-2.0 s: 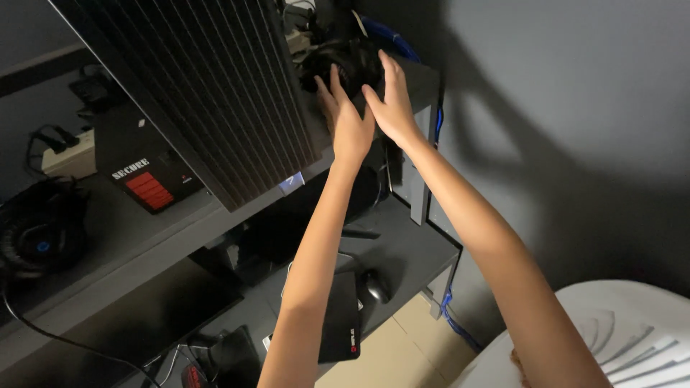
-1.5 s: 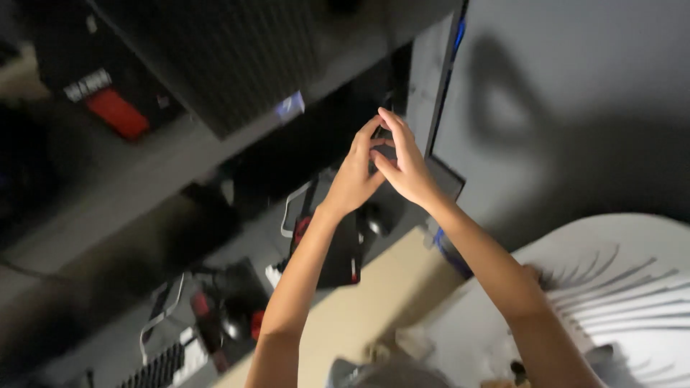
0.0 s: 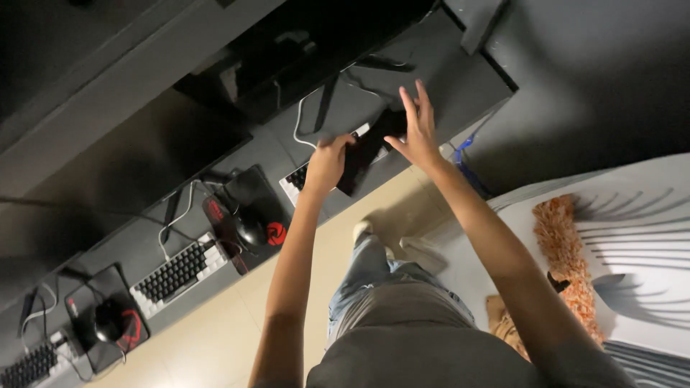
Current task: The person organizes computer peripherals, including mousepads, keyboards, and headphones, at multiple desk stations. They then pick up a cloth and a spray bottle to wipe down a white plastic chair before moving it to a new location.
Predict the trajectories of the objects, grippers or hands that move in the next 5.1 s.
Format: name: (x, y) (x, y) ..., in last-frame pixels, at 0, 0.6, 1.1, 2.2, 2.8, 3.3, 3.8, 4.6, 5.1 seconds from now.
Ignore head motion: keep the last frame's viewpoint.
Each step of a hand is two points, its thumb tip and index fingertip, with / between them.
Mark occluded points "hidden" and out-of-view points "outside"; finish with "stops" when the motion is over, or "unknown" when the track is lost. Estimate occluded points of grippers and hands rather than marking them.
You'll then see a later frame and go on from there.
black mousepad with red logo: (369, 151) (445, 124) (448, 106) (437, 100) (437, 101) (438, 97) (433, 100) stops
black wired mouse: (414, 134) (414, 134) (414, 134) (411, 140) (419, 131) (434, 123) (443, 114) (433, 111) (433, 111)
black and white keyboard: (302, 180) (302, 180) (302, 180) (302, 180) (302, 180) (302, 180) (302, 180) (329, 165) (351, 157)
left hand: (343, 148)/(351, 139) (414, 101)/(416, 93) (424, 70)/(415, 72) (411, 146)/(419, 119) (411, 142)/(428, 118) (428, 128)/(451, 109) (433, 119)/(455, 89) (345, 188)/(334, 144) (368, 180)/(359, 132)
right hand: (385, 138)/(405, 89) (454, 117)/(457, 108) (474, 88)/(477, 80) (452, 136)/(460, 134) (470, 140)/(466, 145) (454, 140)/(457, 139) (454, 140)/(460, 137) (369, 160)/(375, 147) (395, 145)/(399, 139)

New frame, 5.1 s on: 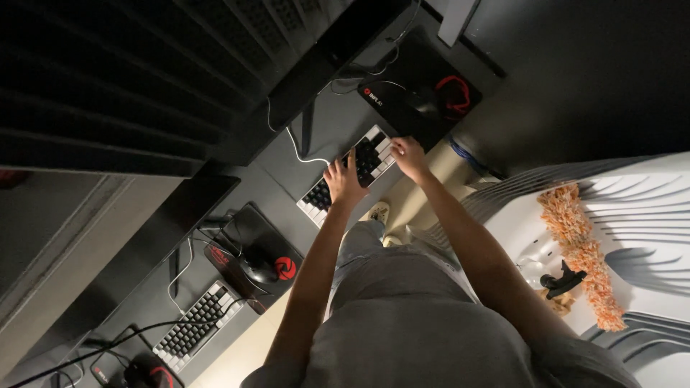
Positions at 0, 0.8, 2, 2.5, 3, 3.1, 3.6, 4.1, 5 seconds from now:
tan cloth: (558, 302) (558, 302) (558, 302) (555, 312) (544, 305) (555, 302) (593, 313) (574, 302) (604, 320)
clear spray bottle with black trigger: (550, 279) (550, 279) (550, 279) (550, 279) (552, 277) (551, 277) (559, 304) (576, 352) (582, 381)
left hand: (369, 190)/(351, 145) (377, 183)/(359, 135) (469, 223)/(484, 198) (524, 292)/(544, 268) (556, 290)/(577, 263) (554, 291)/(575, 261) (549, 311)/(579, 286) (549, 317)/(561, 308) (595, 316)/(612, 311)
right hand: (390, 147)/(393, 139) (398, 140)/(400, 129) (503, 219)/(529, 204) (570, 313)/(591, 313) (542, 310)/(556, 309) (558, 310)/(569, 310) (543, 316)/(594, 302) (576, 347)/(597, 342) (581, 379)/(597, 367)

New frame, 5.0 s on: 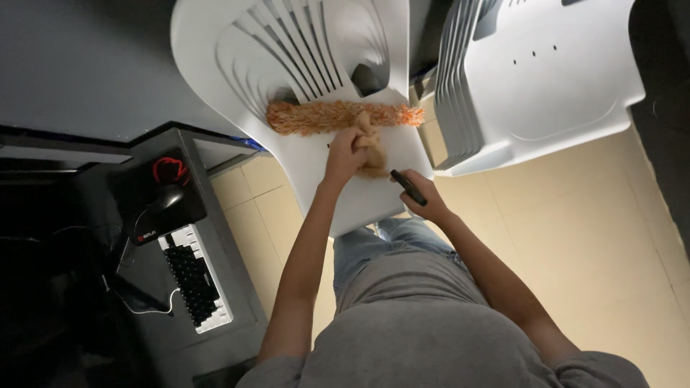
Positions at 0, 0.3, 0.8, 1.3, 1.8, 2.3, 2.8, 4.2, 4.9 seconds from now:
tan cloth: (369, 145) (356, 142) (336, 137) (338, 128) (332, 154) (315, 151) (333, 159) (343, 156) (343, 156)
clear spray bottle with black trigger: (411, 192) (401, 187) (391, 185) (394, 172) (389, 179) (371, 184) (377, 174) (554, 116) (575, 87)
orange fluffy duster: (343, 116) (343, 116) (343, 116) (343, 116) (343, 116) (343, 116) (343, 116) (508, 46) (579, 23)
left hand: (365, 150)/(363, 136) (351, 129)/(340, 125) (335, 115)/(330, 105) (330, 125)/(332, 111) (320, 163)/(324, 153) (293, 162)/(292, 160) (323, 144)/(326, 141) (527, 103)/(524, 93) (564, 56)/(575, 38)
right hand: (403, 194)/(394, 177) (395, 190)/(386, 177) (385, 190)/(378, 181) (389, 176)/(380, 166) (380, 184)/(368, 169) (365, 190)/(352, 180) (364, 175)/(363, 154) (568, 100)/(587, 76) (588, 82)/(619, 51)

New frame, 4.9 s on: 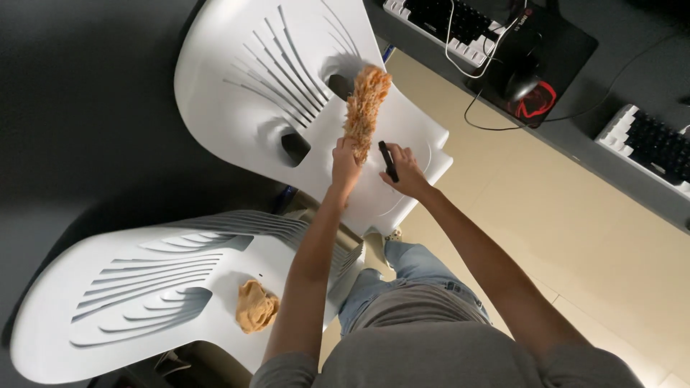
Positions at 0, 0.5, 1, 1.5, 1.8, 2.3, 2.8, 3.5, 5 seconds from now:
tan cloth: (257, 306) (257, 306) (257, 306) (257, 306) (250, 307) (277, 313) (216, 305) (93, 266) (148, 312)
clear spray bottle with black trigger: (389, 165) (380, 152) (387, 158) stops
orange fluffy duster: (362, 116) (366, 119) (367, 130) (357, 153) stops
left hand: (359, 156)/(356, 142) (359, 171)/(350, 151) (345, 196)/(340, 186) (308, 261)/(301, 249) (259, 311)/(246, 304) (263, 331)/(256, 330) (188, 342)/(180, 330) (26, 346)/outside (108, 381)/(101, 375)
right hand: (381, 175)/(385, 144) (368, 160)/(379, 127) (377, 183)/(399, 144) (318, 269)/(312, 245) (277, 321)/(260, 308) (257, 326)/(255, 319) (201, 312)/(191, 319) (85, 320)/(59, 318) (152, 359)/(141, 352)

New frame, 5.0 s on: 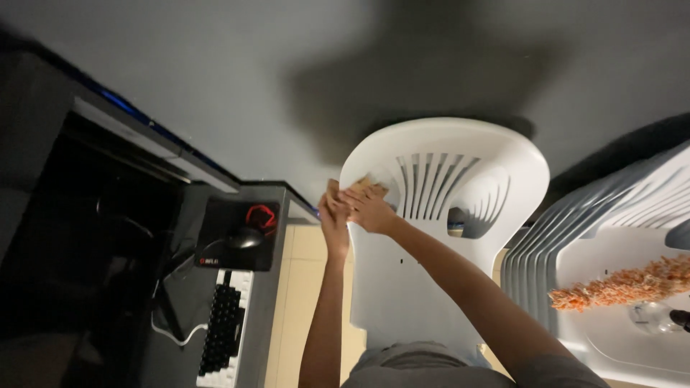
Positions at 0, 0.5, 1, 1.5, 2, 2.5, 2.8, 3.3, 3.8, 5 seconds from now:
tan cloth: (364, 191) (347, 213) (350, 179) (356, 234) (372, 231) (430, 159) (433, 190) (435, 143) (419, 213) (485, 167)
left hand: (338, 205)/(328, 194) (347, 215)/(332, 203) (345, 189)/(332, 174) (354, 247)/(344, 237) (362, 229)/(359, 231) (394, 149)/(392, 141) (398, 165)/(399, 143) (405, 160)/(390, 132) (414, 163)/(400, 132) (457, 189)/(452, 156)
right hand: (349, 223)/(344, 209) (352, 224)/(344, 205) (363, 180)/(359, 171) (361, 245)/(354, 230) (388, 228)/(388, 208) (415, 159)/(420, 149) (408, 183)/(398, 157) (414, 160)/(409, 126) (424, 214)/(421, 207) (496, 177)/(500, 162)

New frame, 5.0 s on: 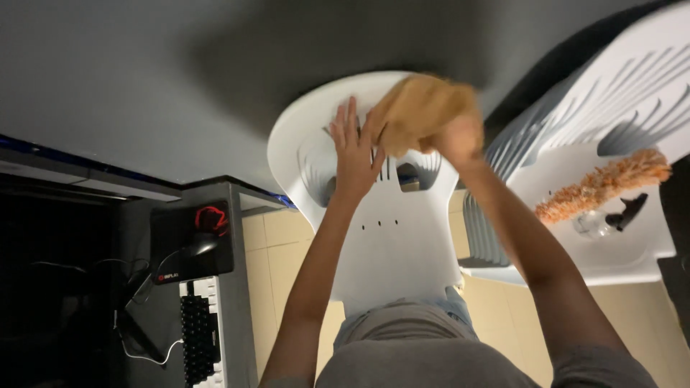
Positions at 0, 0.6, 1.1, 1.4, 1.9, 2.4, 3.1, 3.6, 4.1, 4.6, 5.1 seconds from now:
tan cloth: (423, 112) (447, 179) (423, 204) (383, 147) (380, 176) (363, 141) (374, 222) (380, 220) (383, 220) (328, 251) (389, 225)
left hand: (384, 143)/(371, 110) (420, 202)/(421, 174) (382, 219)/(377, 194) (364, 207)/(348, 181) (355, 190)/(337, 169) (349, 187)/(331, 169) (349, 209)/(335, 193) (351, 234)/(343, 217) (342, 257)/(333, 240) (326, 266)/(304, 255) (349, 271)/(332, 254)
right hand: (432, 121)/(432, 104) (451, 188)/(446, 176) (411, 212)/(403, 192) (364, 161)/(363, 145) (374, 181)/(355, 170) (360, 152)/(352, 136) (382, 221)/(377, 208) (374, 218)/(375, 201) (368, 231)/(382, 232) (317, 272)/(310, 257) (372, 236)/(375, 219)

